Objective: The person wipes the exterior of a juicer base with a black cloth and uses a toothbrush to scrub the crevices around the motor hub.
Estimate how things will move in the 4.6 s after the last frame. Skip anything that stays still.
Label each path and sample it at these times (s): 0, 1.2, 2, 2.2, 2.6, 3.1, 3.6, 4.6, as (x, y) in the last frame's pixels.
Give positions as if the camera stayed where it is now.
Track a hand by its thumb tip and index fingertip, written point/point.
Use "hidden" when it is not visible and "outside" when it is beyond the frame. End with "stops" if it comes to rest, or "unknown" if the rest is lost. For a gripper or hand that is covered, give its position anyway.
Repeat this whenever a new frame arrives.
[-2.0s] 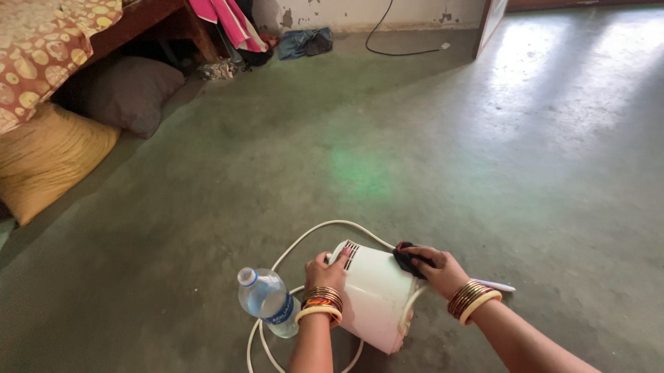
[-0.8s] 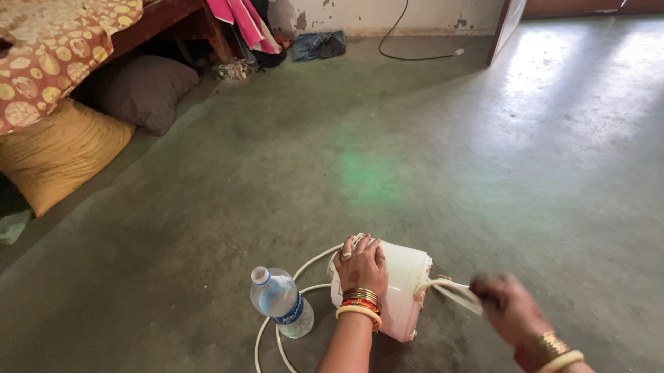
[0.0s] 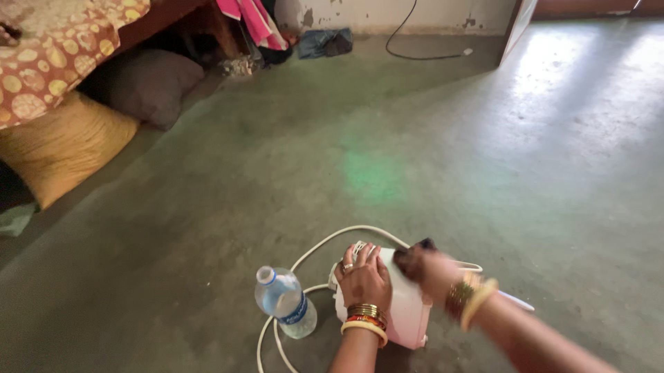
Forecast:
white and pink juicer base with cord: (385, 295) (385, 290) (387, 274) (391, 278) (395, 278) (407, 282) (406, 280) (405, 285)
black cloth: (414, 258) (435, 269) (432, 264) (436, 266) (428, 258) (433, 298) (434, 295) (429, 282)
left hand: (379, 261)/(377, 249) (338, 284)/(357, 277) (360, 264)/(332, 249) (358, 257)/(348, 244) (374, 243)/(381, 236) (379, 252)/(388, 244) (382, 256)/(392, 245) (384, 258)/(393, 245)
right hand: (425, 285)/(401, 257) (416, 267)/(413, 261) (429, 271)/(421, 251) (433, 281)/(422, 249) (409, 292)/(409, 243) (415, 330)/(404, 284) (415, 326)/(406, 276) (411, 314)/(398, 272)

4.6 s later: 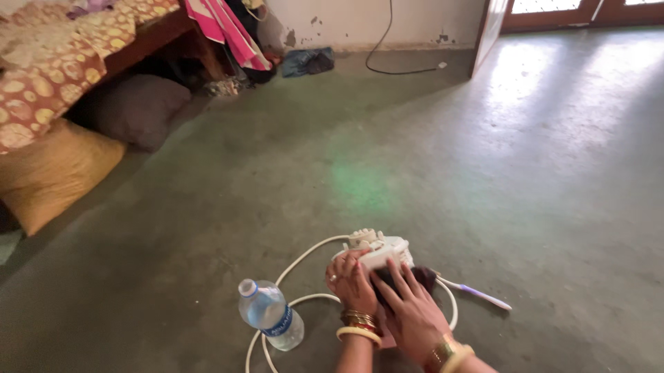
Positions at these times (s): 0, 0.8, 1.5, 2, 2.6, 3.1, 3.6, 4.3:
white and pink juicer base with cord: (380, 287) (383, 292) (382, 316) (381, 300) (379, 289) (382, 284) (382, 295) (384, 291)
black cloth: (403, 283) (425, 301) (423, 296) (410, 292) (423, 306) (419, 257) (422, 301) (424, 236)
left hand: (358, 262)/(368, 250) (393, 262)/(375, 260) (389, 294)/(357, 259) (375, 279)/(339, 259) (374, 262)/(342, 243) (388, 271)/(362, 240) (389, 264)/(359, 240) (396, 269)/(351, 242)
right hand: (387, 315)/(374, 275) (403, 310)/(423, 272) (393, 294)/(405, 270) (382, 299)/(400, 271) (405, 317)/(414, 283) (405, 255)/(405, 237) (402, 313)/(417, 280) (435, 232)/(428, 214)

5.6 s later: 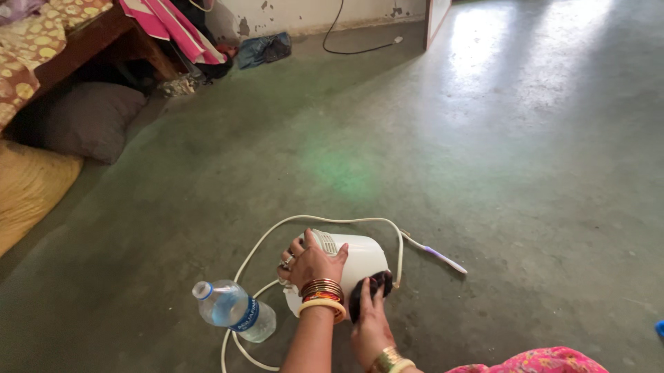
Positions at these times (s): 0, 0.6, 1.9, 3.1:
black cloth: (370, 293) (375, 354) (366, 281) (363, 244)
left hand: (348, 249)/(306, 230) (348, 248)/(306, 231) (337, 242)/(320, 226) (299, 271)/(298, 259)
right hand: (360, 323)/(368, 274) (384, 355)/(357, 317) (343, 301)/(350, 272) (355, 243)/(350, 237)

